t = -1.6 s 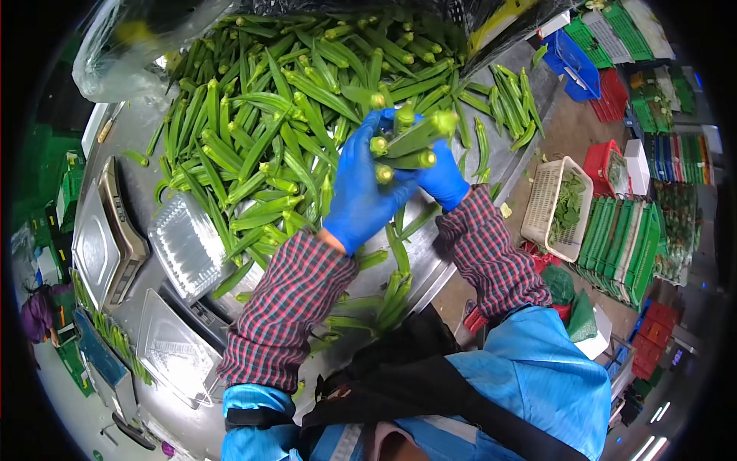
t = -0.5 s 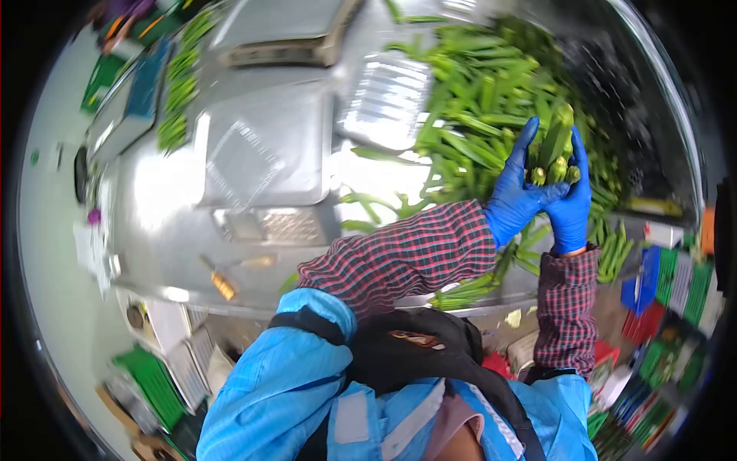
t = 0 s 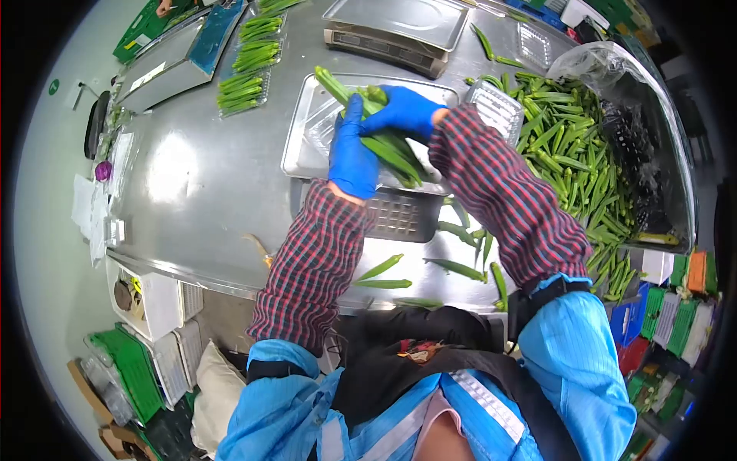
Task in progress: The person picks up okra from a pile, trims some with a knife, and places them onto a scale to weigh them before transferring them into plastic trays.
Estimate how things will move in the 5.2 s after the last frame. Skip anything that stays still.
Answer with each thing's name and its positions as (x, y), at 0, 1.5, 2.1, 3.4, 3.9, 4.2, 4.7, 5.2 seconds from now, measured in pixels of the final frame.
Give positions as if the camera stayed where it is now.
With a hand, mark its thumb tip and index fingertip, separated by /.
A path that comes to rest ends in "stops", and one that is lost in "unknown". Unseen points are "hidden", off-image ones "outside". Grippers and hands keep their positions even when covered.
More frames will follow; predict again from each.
clear plastic tray: (330, 129) (330, 129) (361, 131) stops
green okra pod: hidden (408, 107) (408, 107) (408, 107) (411, 113) (438, 88) (281, 125) (264, 154)
left hand: (355, 101)/(370, 94) (345, 133)/(357, 102) (351, 149)/(368, 105) (251, 177)/(248, 151) (261, 172)/(259, 149) (281, 161)/(281, 136) (258, 121)/(275, 106) (249, 147)/(262, 134)
right hand: (358, 126)/(358, 105) (392, 127)/(390, 113) (376, 99)/(380, 89) (462, 133)/(458, 121) (425, 127)/(415, 114) (437, 114)/(438, 106) (420, 133)/(421, 122) (522, 170)/(519, 167)

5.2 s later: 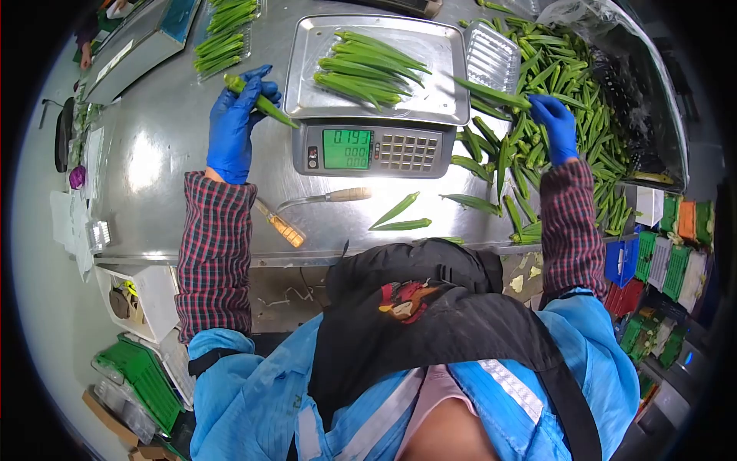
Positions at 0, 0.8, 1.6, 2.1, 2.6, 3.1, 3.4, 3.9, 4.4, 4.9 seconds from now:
clear plastic tray: (360, 73) (360, 73) (360, 73) (360, 73) (360, 73) (360, 73) (360, 73) (360, 73) (360, 73) (371, 62)
green okra pod: (260, 100) (316, 83) hidden hidden hidden hidden hidden hidden hidden hidden
left hand: (254, 81)/(265, 69) (338, 93)/(342, 70) (364, 94)/(365, 36) (309, 86)/(302, 46) (318, 84)/(328, 67) (336, 82)/(336, 67) (337, 81)/(338, 65) (293, 74)/(295, 55) (321, 45)/(321, 25) (358, 49)/(351, 24)
right hand: (534, 101)/(530, 99) (479, 93)/(475, 76) (419, 55)/(421, 49) (466, 76)/(467, 65) (432, 91)/(431, 83) (390, 83)/(387, 77) (400, 86)/(396, 76) (499, 82)/(497, 69) (487, 61)/(489, 56) (385, 49)/(409, 31)

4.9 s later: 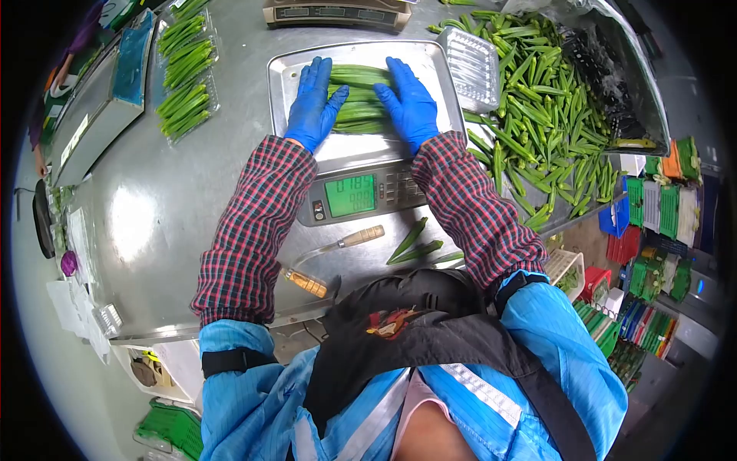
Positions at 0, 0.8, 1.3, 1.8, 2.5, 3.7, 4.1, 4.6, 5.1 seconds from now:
bunch of green okra: (359, 99) (366, 104) (358, 98) (209, 73) (184, 84) stops
clear plastic tray: (359, 101) (364, 107) (356, 102) (206, 75) (188, 89) stops
clear plastic tray: hidden hidden hidden hidden hidden (404, 96) (345, 106) stops
bunch of green okra: hidden hidden hidden hidden hidden hidden hidden (556, 119) (550, 100)
left hand: (342, 89)/(328, 61) (248, 133)/(242, 112) (307, 106)/(298, 84) (165, 97)/(165, 89) (171, 104)/(163, 93) (481, 97)/(509, 90) (509, 142)/(518, 114) (583, 141)/(575, 123) (573, 116)/(567, 110)
right hand: (374, 87)/(393, 60) (517, 85)/(508, 74) (433, 96)/(428, 92) (260, 44)/(261, 30) (417, 13)/outside (551, 121)/(555, 104) (560, 114)/(577, 109) (573, 146)/(576, 131) (576, 95)/(586, 91)

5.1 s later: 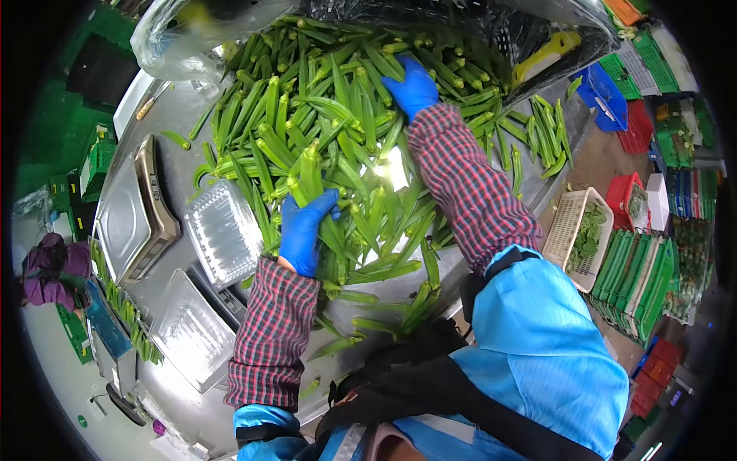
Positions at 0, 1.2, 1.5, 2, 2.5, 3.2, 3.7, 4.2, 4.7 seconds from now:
bunch of green okra: (309, 179) (319, 188) (211, 293) (188, 352) (187, 348) (192, 342) stops
green okra pod: hidden hidden hidden hidden (164, 345) (173, 312) (180, 306) hidden hidden
left hand: (333, 193)/(326, 184) (324, 222)/(294, 183) (211, 322)/(202, 297) (179, 378)/(174, 363) (164, 363)/(150, 347) (192, 373)/(159, 355) (176, 387)/(162, 379) (178, 396)/(168, 388) (176, 374)/(161, 364)
right hand: (385, 78)/(399, 53) (324, 230)/(314, 168) (223, 328)/(211, 296) (186, 354)/(171, 334) (219, 351)/(205, 341) (176, 315)/(170, 304) (192, 312)/(184, 304) (253, 333)/(241, 323) (226, 372)/(211, 366)

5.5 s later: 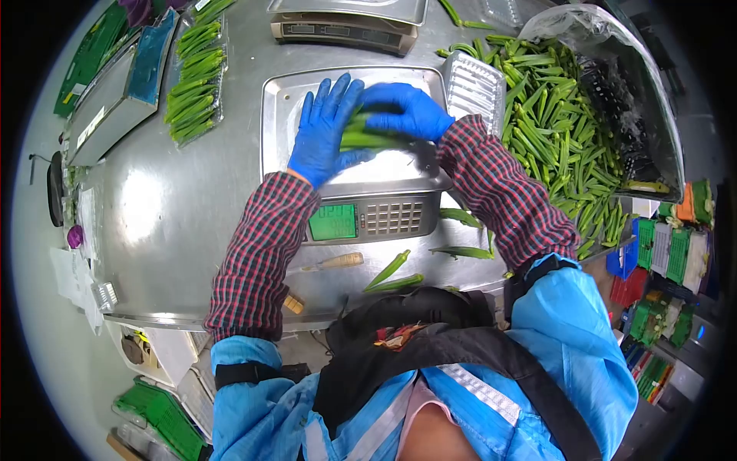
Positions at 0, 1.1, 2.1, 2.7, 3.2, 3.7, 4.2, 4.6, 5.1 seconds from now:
clear plastic tray: (351, 121) (346, 121) (346, 121) (355, 118) (346, 119) (349, 121) (349, 121) (349, 121) (259, 88)
bunch of green okra: (366, 127) (365, 122) (363, 113) (362, 114) (350, 117) (352, 119) (352, 119) (352, 119) (263, 86)
green okra pod: hidden (378, 111) (475, 109) hidden hidden hidden hidden hidden hidden
left hand: (373, 153)/(355, 87) (357, 145)/(349, 103) (344, 141)/(351, 113) (347, 118)/(330, 89) (347, 128)/(332, 91) (246, 187)/(239, 167) (229, 199)/(224, 178) (277, 156)/(269, 130) (218, 103)/(212, 88)
right hand: (369, 124)/(361, 104) (398, 133)/(391, 123) (502, 117)/(500, 105) (390, 86)/(393, 67) (349, 124)/(345, 84) (440, 117)/(440, 90) (483, 142)/(483, 123) (465, 113)/(459, 100) (315, 64)/(317, 55)

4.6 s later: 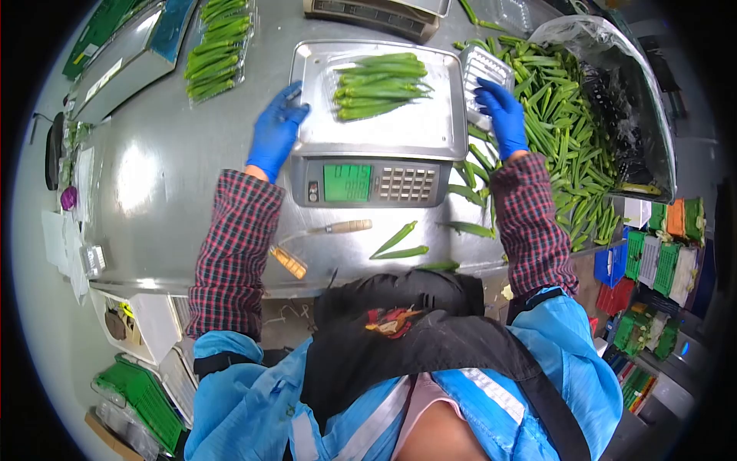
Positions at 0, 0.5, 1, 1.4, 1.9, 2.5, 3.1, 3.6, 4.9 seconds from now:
clear plastic tray: (375, 88) (296, 46) (219, 27) (227, 22) (227, 22) (227, 22) hidden hidden hidden
bunch of green okra: (379, 85) (298, 45) (217, 26) (225, 20) stops
clear plastic tray: hidden hidden hidden hidden (485, 85) (490, 86) (399, 111) (412, 98) (412, 98)
bunch of green okra: hidden hidden hidden hidden hidden hidden hidden (560, 157) (572, 144)
left hand: (306, 108)/(300, 85) (254, 54)/(246, 42) (187, 23)/(184, 26) (189, 31)/(182, 27) (223, 70)/(228, 58) (327, 111)/(330, 97) (408, 90)/(417, 64) (537, 142)/(558, 134) (573, 154)/(567, 138)
right hand: (482, 93)/(476, 82) (354, 32)/(354, 26) (249, 11)/(253, 6) (264, 8)/(268, 1) (540, 108)/(541, 97) (480, 120)/(485, 115) (439, 140)/(427, 131) (585, 193)/(595, 185) (577, 162)/(571, 159)

